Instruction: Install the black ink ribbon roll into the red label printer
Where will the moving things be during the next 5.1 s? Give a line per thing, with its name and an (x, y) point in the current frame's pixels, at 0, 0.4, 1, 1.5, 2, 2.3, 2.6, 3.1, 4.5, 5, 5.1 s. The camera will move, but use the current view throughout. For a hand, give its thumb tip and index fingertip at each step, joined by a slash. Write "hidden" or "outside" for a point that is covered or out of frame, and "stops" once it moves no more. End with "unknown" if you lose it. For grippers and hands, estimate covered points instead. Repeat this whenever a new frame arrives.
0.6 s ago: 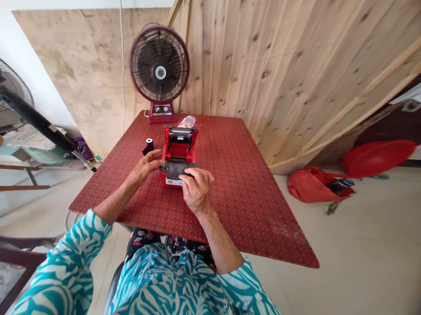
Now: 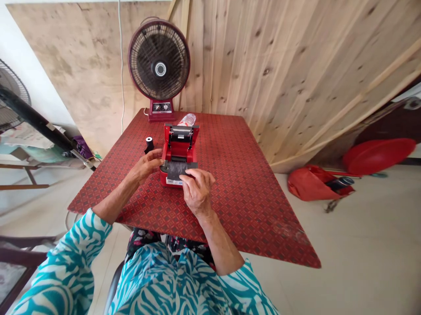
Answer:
left hand: (166, 160)/(165, 152) (152, 120)/(154, 116) (164, 151)/(158, 138) (165, 163)/(166, 152) (163, 105)/(167, 107) (169, 139)/(170, 134) (168, 155)/(164, 138) (168, 158)/(167, 147) (163, 165)/(166, 151) stops
right hand: (184, 178)/(180, 178) (184, 178)/(179, 177) (183, 179)/(179, 178) (183, 179)/(177, 178) (183, 180)/(177, 178) (183, 178)/(178, 178) (183, 178)/(178, 177) (198, 158)/(200, 152) (205, 160)/(200, 153) stops

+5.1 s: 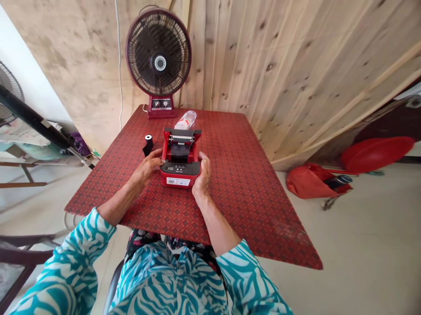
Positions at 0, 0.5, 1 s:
left hand: (163, 164)/(167, 151) (169, 159)/(170, 154) (176, 160)/(182, 157)

